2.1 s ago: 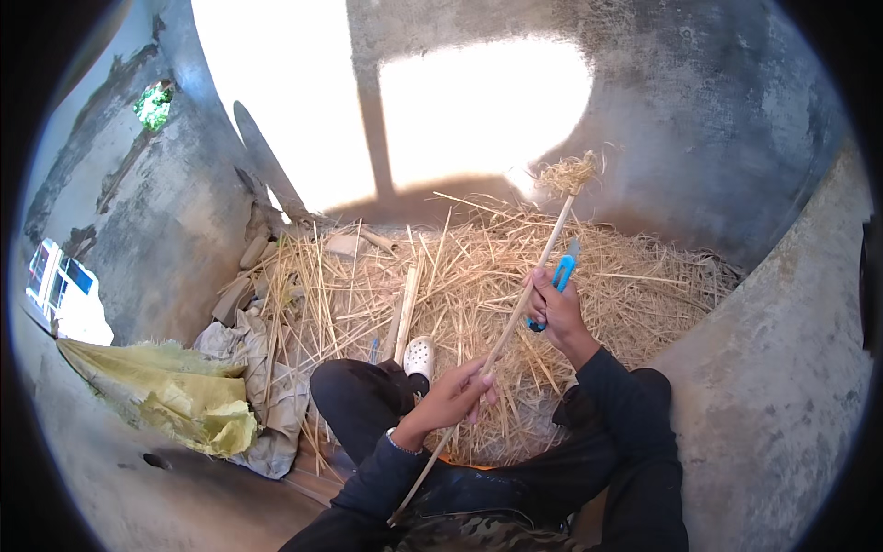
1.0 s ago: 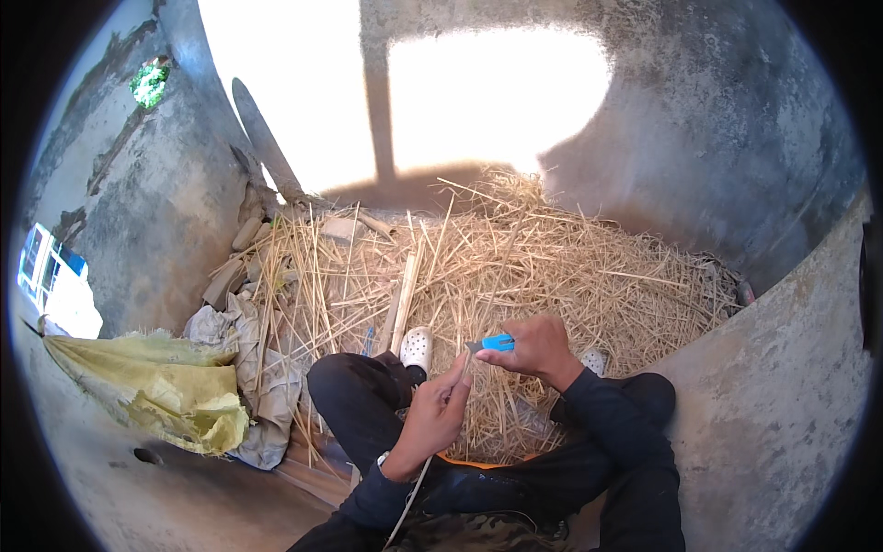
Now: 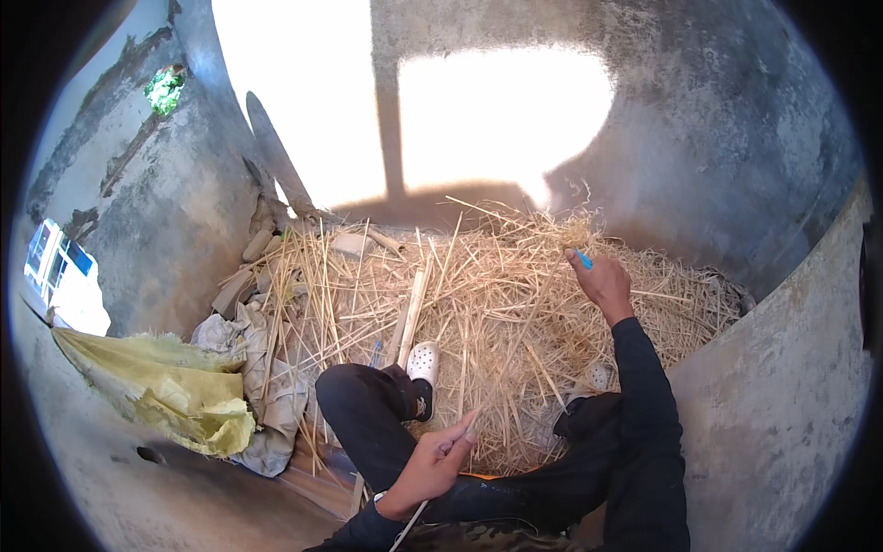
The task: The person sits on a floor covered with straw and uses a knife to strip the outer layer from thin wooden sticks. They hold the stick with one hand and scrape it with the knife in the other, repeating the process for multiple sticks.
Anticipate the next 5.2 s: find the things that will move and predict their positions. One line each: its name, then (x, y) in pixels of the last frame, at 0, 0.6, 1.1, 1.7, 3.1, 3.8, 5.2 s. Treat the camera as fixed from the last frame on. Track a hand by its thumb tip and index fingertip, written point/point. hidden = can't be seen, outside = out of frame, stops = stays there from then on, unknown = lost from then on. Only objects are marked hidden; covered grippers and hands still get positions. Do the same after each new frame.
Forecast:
long thin wooden stick: (497, 385) (468, 381) (469, 380) (498, 390) (464, 388) (469, 387) (470, 380)
blue utility knife: (586, 262) (516, 327) (513, 339) (588, 269) (503, 370) (517, 346) (517, 339)
left hand: (475, 436)/(479, 408) (465, 405)/(472, 385) (464, 412)/(468, 387) (476, 445)/(485, 420) (459, 425)/(459, 392) (457, 438)/(459, 404) (462, 417)/(467, 392)
right hand: (568, 253)/(595, 281) (487, 353)/(524, 351) (486, 350)/(520, 350) (566, 257)/(588, 291) (481, 370)/(515, 366) (495, 351)/(527, 356) (489, 356)/(523, 357)

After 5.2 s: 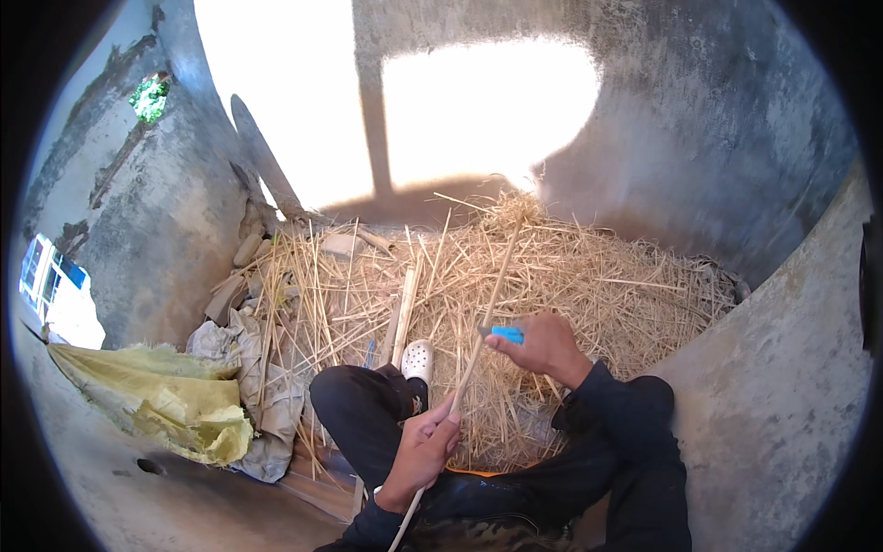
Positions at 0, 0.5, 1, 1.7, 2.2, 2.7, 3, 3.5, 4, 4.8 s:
long thin wooden stick: (466, 377) (469, 381) (477, 380) (478, 385) (500, 389) (507, 393) (466, 379) (467, 380) (457, 380) (493, 384)
blue utility knife: (513, 334) (499, 370) (519, 343) (536, 306) (566, 267) (594, 257) (549, 300) (504, 376) (503, 352) (574, 266)
left hand: (459, 415)/(464, 389) (466, 426)/(465, 396) (464, 438)/(462, 409) (457, 452)/(459, 421) (471, 465)/(475, 431) (478, 459)/(481, 427) (458, 419)/(465, 394) (462, 418)/(462, 389) (450, 418)/(450, 389) (464, 445)/(467, 413)
right hand: (485, 352)/(520, 352) (479, 374)/(514, 367) (499, 339)/(527, 343) (512, 310)/(539, 326) (546, 269)/(573, 290) (577, 240)/(594, 278) (552, 288)/(564, 325) (483, 380)/(520, 371) (480, 372)/(518, 357) (547, 270)/(580, 289)

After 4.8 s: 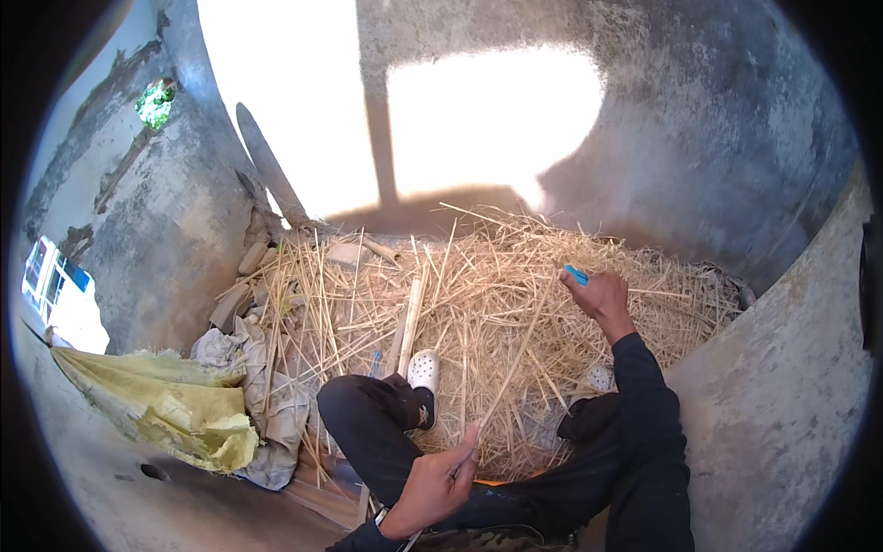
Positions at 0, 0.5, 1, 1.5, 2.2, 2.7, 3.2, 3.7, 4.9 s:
long thin wooden stick: (499, 395) (474, 371) (470, 382) (471, 385) (508, 398) (469, 382) (477, 389) (489, 394) (476, 382)
blue utility knife: (578, 277) (559, 288) (511, 359) (516, 348) (590, 265) (503, 370) (522, 343) (550, 305) (504, 383)
left hand: (471, 455)/(474, 424) (464, 418)/(467, 392) (467, 417)/(467, 390) (463, 431)/(461, 403) (481, 462)/(483, 429) (458, 422)/(466, 399) (469, 438)/(471, 408) (476, 447)/(478, 417) (457, 410)/(474, 422)
right hand: (552, 282)/(585, 300) (553, 280)/(573, 313) (491, 367)/(527, 359) (498, 352)/(531, 349) (569, 259)/(594, 284) (485, 377)/(520, 370) (498, 356)/(534, 357) (525, 314)/(556, 324) (484, 403)/(519, 382)

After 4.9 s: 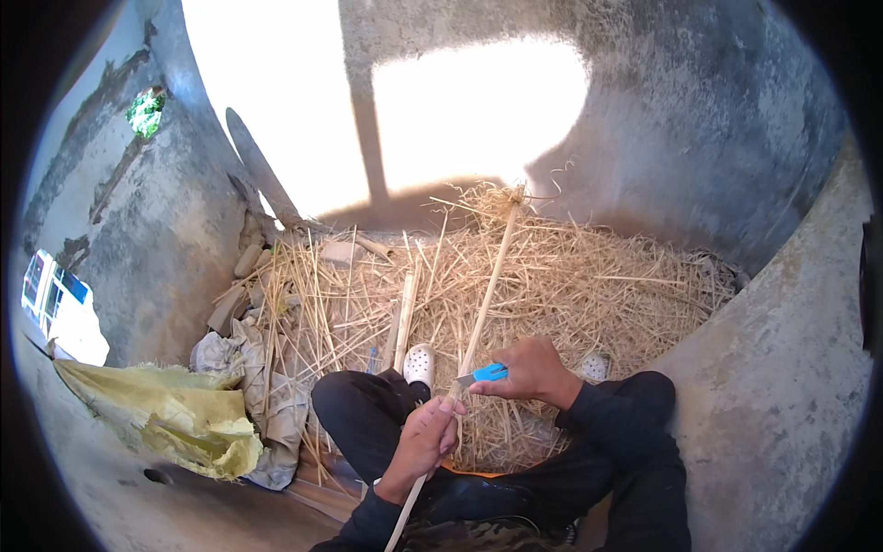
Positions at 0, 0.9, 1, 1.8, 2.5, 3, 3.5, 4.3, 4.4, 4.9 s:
long thin wooden stick: (465, 373) (471, 372) (472, 373) (490, 376) (465, 365) (480, 367) (472, 365) (472, 364) (475, 366) (488, 376)
blue utility knife: (494, 373) (517, 322) (523, 312) (572, 267) (514, 316) (528, 298) (511, 340) (518, 331) (520, 329) (553, 275)
left hand: (447, 401)/(465, 412) (455, 406)/(467, 420) (454, 408)/(466, 423) (463, 430)/(474, 444) (457, 397)/(466, 401) (477, 409)/(484, 410) (461, 394)/(472, 405) (465, 409)/(472, 412) (468, 410)/(474, 416) (469, 436)/(472, 442)
right hand: (474, 393)/(510, 372) (491, 341)/(532, 329) (496, 331)/(537, 322) (563, 242)/(578, 280) (486, 342)/(521, 338) (514, 302)/(541, 312) (484, 359)/(521, 347) (498, 335)/(534, 333) (501, 328)/(532, 328) (531, 280)/(552, 291)

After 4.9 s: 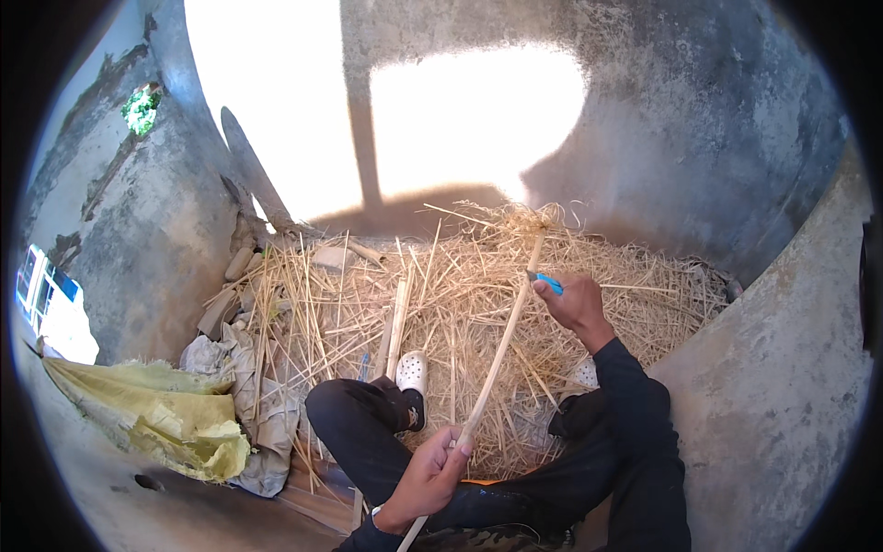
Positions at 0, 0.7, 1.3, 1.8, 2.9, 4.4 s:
long thin wooden stick: (488, 385) (469, 377) (473, 384) (484, 384) (496, 401) (479, 388)
blue utility knife: (552, 284) (497, 380) (517, 334) (533, 307) (566, 279) (529, 321)
left hand: (470, 444)/(472, 450) (459, 426)/(468, 417) (463, 432)/(471, 423) (469, 440)/(476, 431) (470, 469)/(477, 456) (462, 446)/(468, 426)
right hand: (530, 289)/(550, 300) (476, 395)/(511, 379) (490, 354)/(524, 348) (510, 320)/(546, 325) (550, 274)/(569, 298) (504, 332)/(528, 337)

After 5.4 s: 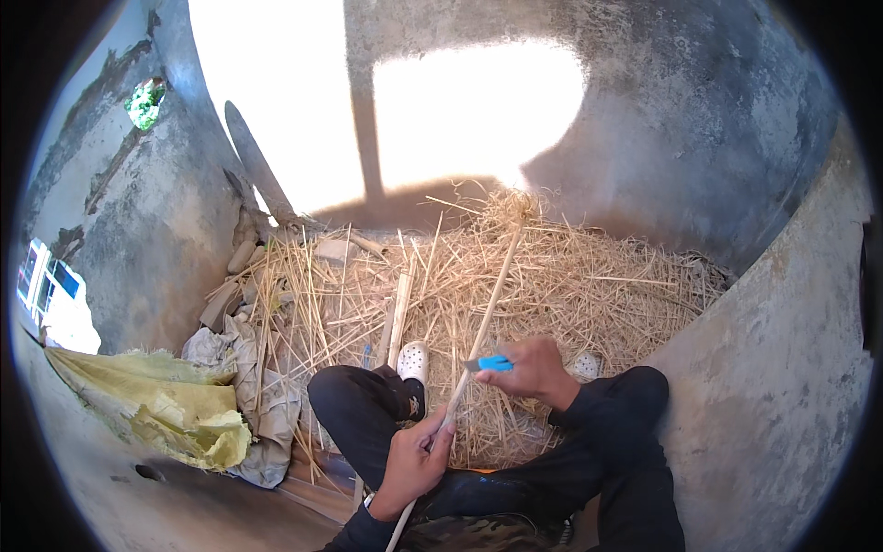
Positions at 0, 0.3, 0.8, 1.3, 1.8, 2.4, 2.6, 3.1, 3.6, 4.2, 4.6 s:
blue utility knife: (499, 363) (512, 335) (523, 303) (498, 346) (517, 310) (546, 283) (492, 367) (519, 307) (511, 333) (517, 316) (500, 352)
left hand: (450, 429)/(450, 408) (454, 424)/(453, 402) (456, 430)/(455, 407) (447, 431)/(446, 405) (452, 434)/(451, 408) (453, 433)/(454, 411) (452, 420)/(453, 396) (449, 433)/(447, 406) (443, 447)/(443, 419) (442, 435)/(448, 418) (450, 415)/(463, 404)
right hand: (478, 370)/(512, 364) (482, 356)/(517, 351) (491, 323)/(523, 327) (476, 357)/(508, 354) (496, 313)/(527, 318) (523, 282)/(548, 310) (479, 367)/(514, 362) (494, 321)/(528, 328) (495, 328)/(522, 336) (498, 322)/(529, 332) (477, 366)/(510, 363)

